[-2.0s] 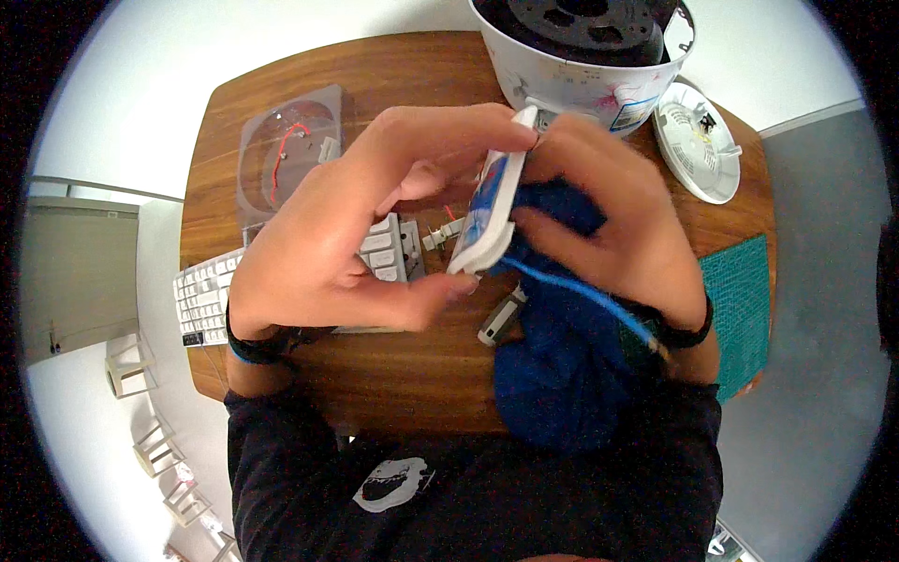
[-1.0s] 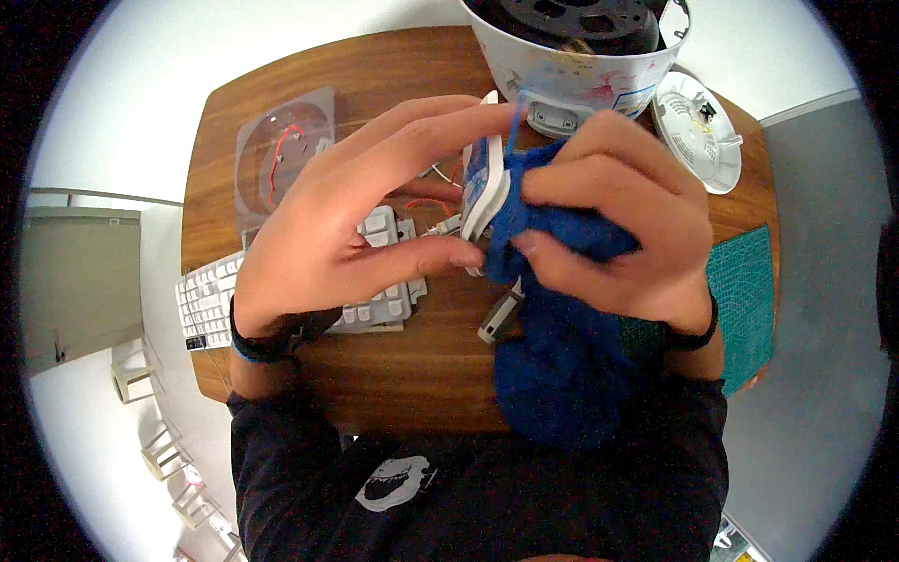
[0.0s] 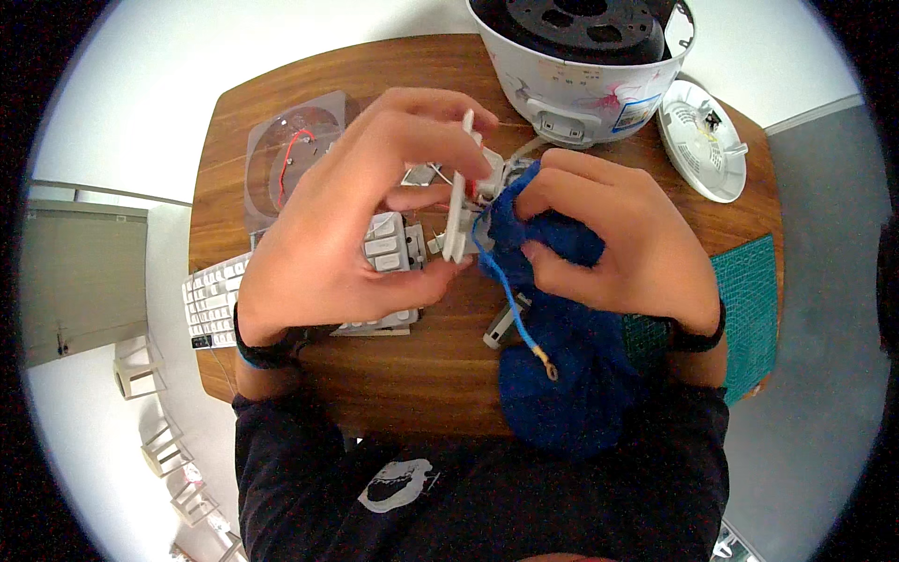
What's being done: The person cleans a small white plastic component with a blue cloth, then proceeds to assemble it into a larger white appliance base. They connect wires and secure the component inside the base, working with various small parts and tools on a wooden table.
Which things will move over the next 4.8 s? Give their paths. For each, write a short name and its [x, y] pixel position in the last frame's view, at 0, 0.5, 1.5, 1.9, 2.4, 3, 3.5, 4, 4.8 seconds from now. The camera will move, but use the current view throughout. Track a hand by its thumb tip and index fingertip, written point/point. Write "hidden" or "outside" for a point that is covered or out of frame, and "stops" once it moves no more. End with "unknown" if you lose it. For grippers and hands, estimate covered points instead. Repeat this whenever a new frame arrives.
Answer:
white plastic control panel with wires: [466, 194] [461, 194] [481, 213] [472, 211] [474, 212] [460, 201] [372, 131] [343, 118] [352, 144]
blue cloth: [565, 323] [565, 316] [568, 317] [564, 298] [560, 313] [560, 313] [560, 313] [560, 313] [568, 316]
left hand: [449, 272]/[472, 165] [460, 265]/[453, 156] [459, 265]/[497, 142] [455, 270]/[479, 141] [464, 289]/[474, 134] [447, 253]/[465, 126] [373, 138]/[383, 90] [361, 140]/[368, 104] [412, 202]/[433, 175]
right hand: [533, 254]/[529, 216] [533, 228]/[531, 196] [523, 217]/[539, 184] [557, 191]/[568, 163] [514, 207]/[503, 160] [534, 180]/[536, 157] [545, 162]/[513, 112] [543, 209]/[524, 169] [604, 257]/[596, 213]

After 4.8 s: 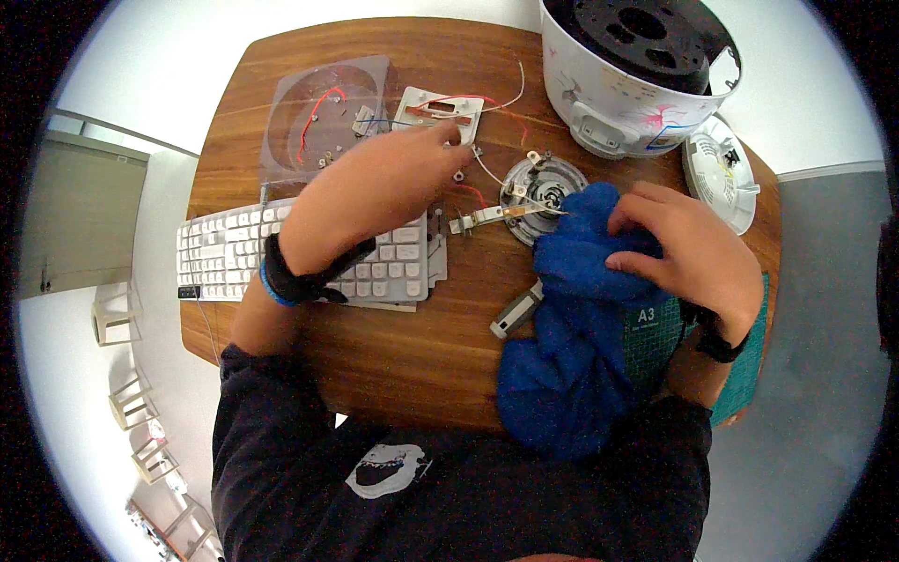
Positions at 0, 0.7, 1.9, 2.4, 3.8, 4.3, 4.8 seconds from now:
blue cloth: [579, 316] [577, 328] [541, 283] [533, 294] [542, 282] [548, 267] [573, 249]
small metal plate with two white wires: [459, 169] hidden [537, 152] [541, 161] [565, 154] [566, 144] [512, 103]
left hand: [439, 179]/[465, 157] [431, 181]/[444, 172] [508, 143]/[506, 138] [511, 152]/[510, 134] [532, 179]/[553, 138] [515, 158]/[544, 137] [485, 122]/[515, 93]
right hand: [620, 266]/[618, 223] [599, 273]/[574, 197] [583, 238]/[559, 166] [560, 240]/[527, 211] [586, 220]/[562, 186] [589, 232]/[582, 163] [673, 189]/[675, 125]

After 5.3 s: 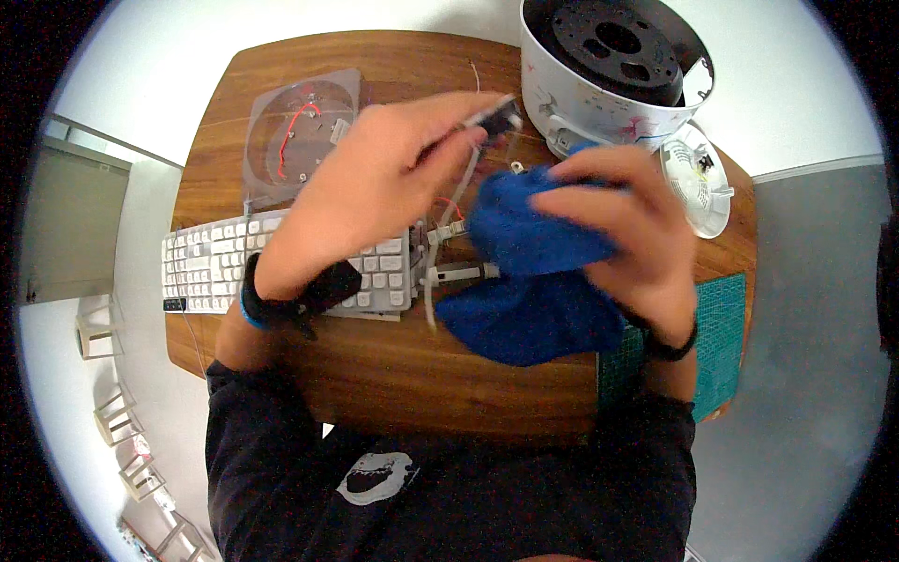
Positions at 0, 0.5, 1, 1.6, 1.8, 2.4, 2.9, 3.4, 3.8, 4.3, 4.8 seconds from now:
blue cloth: [534, 260] [558, 244] [537, 283] [555, 178] [379, 79] [363, 91] [363, 91] [363, 91] [363, 91] [363, 91] [376, 100]
small metal plate with two white wires: [496, 118] [463, 107] hidden hidden hidden [434, 156] [439, 149] [443, 143] [446, 138] [401, 139] [401, 139]
round metal thermostat plate with lever: hidden [519, 208] [519, 208] [519, 208] [519, 208] [519, 208] [519, 208] [519, 208] [518, 219] [533, 230] [571, 256]
left hand: [478, 144]/[504, 109] [440, 132]/[464, 111] [410, 164]/[424, 138] [508, 241]/[503, 50] [298, 118]/[250, 13] [376, 197]/[419, 150] [511, 162]/[583, 76] [512, 132]/[560, 50] [449, 146]/[466, 120] [405, 97]/[440, 49] [347, 85]/[389, 46]
right hand: [573, 228]/[544, 199] [673, 206]/[666, 130] [588, 312]/[566, 268] [542, 296]/[636, 117] [504, 302]/[507, 140] [629, 239]/[632, 230] [642, 209]/[647, 192] [624, 237]/[626, 203] [503, 236]/[475, 186] [519, 239]/[512, 224] [527, 239]/[508, 195]

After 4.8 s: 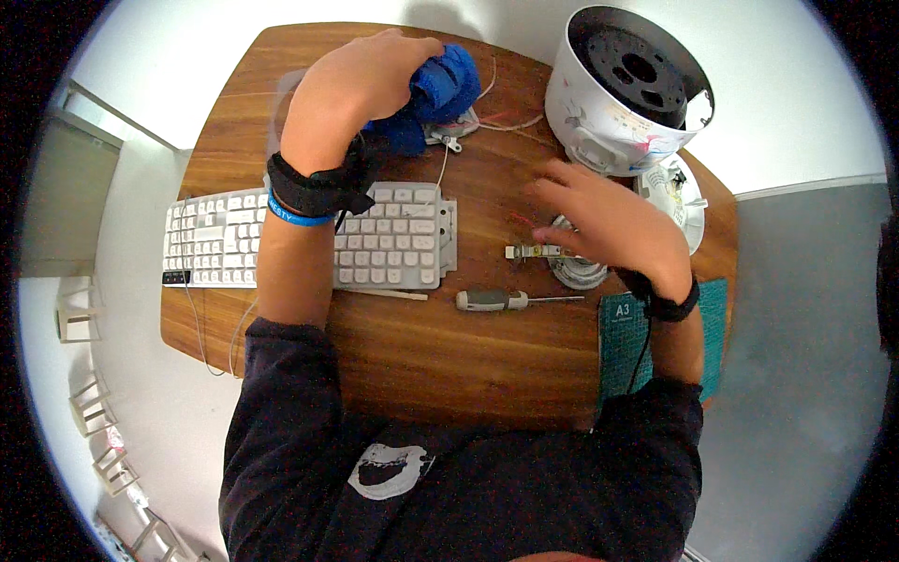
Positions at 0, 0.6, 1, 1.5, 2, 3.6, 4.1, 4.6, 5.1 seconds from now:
white plastic control panel with wires: [457, 126] [464, 136] [469, 142] [502, 178] [481, 120] [741, 167] [684, 145] [668, 145] [664, 188]
blue cloth: [428, 91] [354, 62] [436, 85] stops
small metal plate with two white wires: [447, 136] [469, 145] [489, 145] [526, 141] [551, 168] [522, 200] stops
white rice cooker body: [627, 93] [627, 93] [627, 93] [627, 93] [627, 93] [659, 106] [608, 92] [620, 94] [646, 95]
left hand: [391, 74]/[435, 44] [464, 106]/[473, 92] [449, 124]/[455, 114] [469, 183]/[479, 151] [467, 116]/[487, 79] [636, 134]/[651, 109] [532, 58]/[543, 49] [576, 95]/[596, 59] [622, 216]/[681, 115]
right hand: [545, 232]/[530, 192] [480, 143]/[467, 116] [517, 147]/[504, 129] [558, 152]/[555, 137] [575, 187]/[580, 167] [719, 147]/[743, 138] [662, 163]/[690, 111] [648, 157]/[678, 106] [632, 215]/[647, 167]

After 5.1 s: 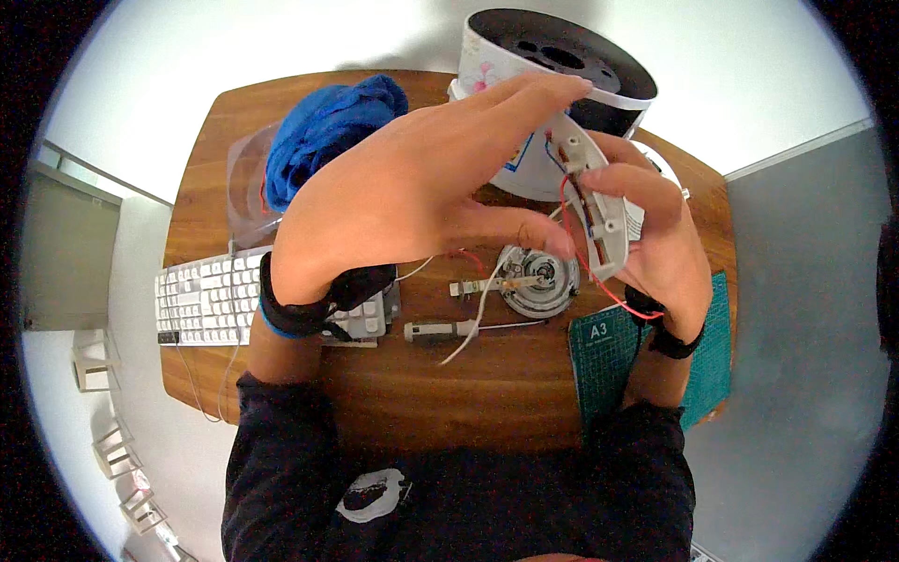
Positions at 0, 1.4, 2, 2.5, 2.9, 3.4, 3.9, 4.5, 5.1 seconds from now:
white plastic control panel with wires: [590, 197] [629, 179] [619, 193] [611, 167] [636, 156] [604, 185] [522, 250] [627, 220] [628, 237]
white rice cooker body: [555, 91] [555, 91] [555, 91] [555, 91] [555, 91] [555, 91] [555, 91] [555, 91] [551, 113]
left hand: [539, 242]/[591, 101] [585, 231]/[584, 186] [572, 221]/[571, 198] [527, 186]/[539, 166] [529, 176]/[541, 165] [536, 167]/[545, 157] [542, 192]/[551, 179] [529, 129]/[542, 119] [519, 134]/[547, 85]
right hand: [570, 232]/[569, 176] [567, 193]/[629, 125] [550, 211]/[612, 148] [560, 195]/[634, 139] [583, 179]/[668, 108] [601, 224]/[589, 162] [545, 227]/[574, 181] [623, 157]/[614, 146] [639, 146]/[632, 156]

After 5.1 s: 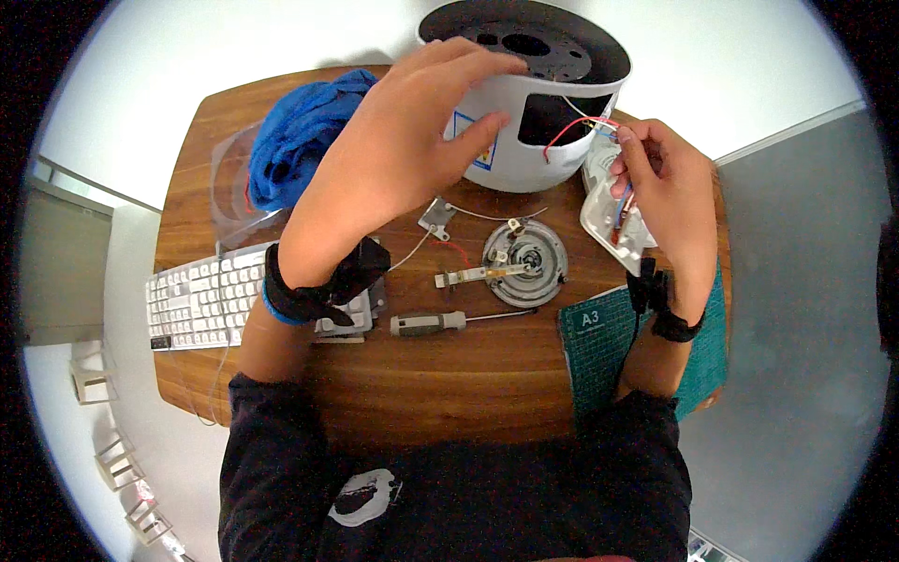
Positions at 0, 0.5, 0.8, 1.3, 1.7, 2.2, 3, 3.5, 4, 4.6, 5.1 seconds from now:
white plastic control panel with wires: [615, 222] [588, 218] [599, 222] [583, 208] [576, 214] [578, 217] [564, 219] [555, 219] [551, 225] [541, 197] [569, 155]
white rice cooker body: [525, 96] [512, 88] [501, 87] [492, 86] [479, 86] [477, 87] [491, 93] [486, 92] [514, 101] stops
left hand: [496, 120]/[522, 69] [521, 173]/[546, 141] [505, 160]/[530, 141] [510, 146]/[545, 131] [530, 160]/[531, 136] [524, 158]/[518, 139] [512, 144]/[506, 127] [518, 153]/[503, 137] [498, 134]/[483, 123] [463, 99]/[451, 87] [453, 96]/[483, 77]
right hand: [623, 129]/[615, 140] [598, 130]/[585, 134] [581, 139]/[565, 134] [578, 139]/[563, 124] [565, 151]/[564, 127] [561, 154]/[559, 129] [558, 153]/[555, 133] [559, 150]/[557, 130] [593, 244]/[587, 202] [585, 194]/[580, 173] [600, 152]/[593, 133]

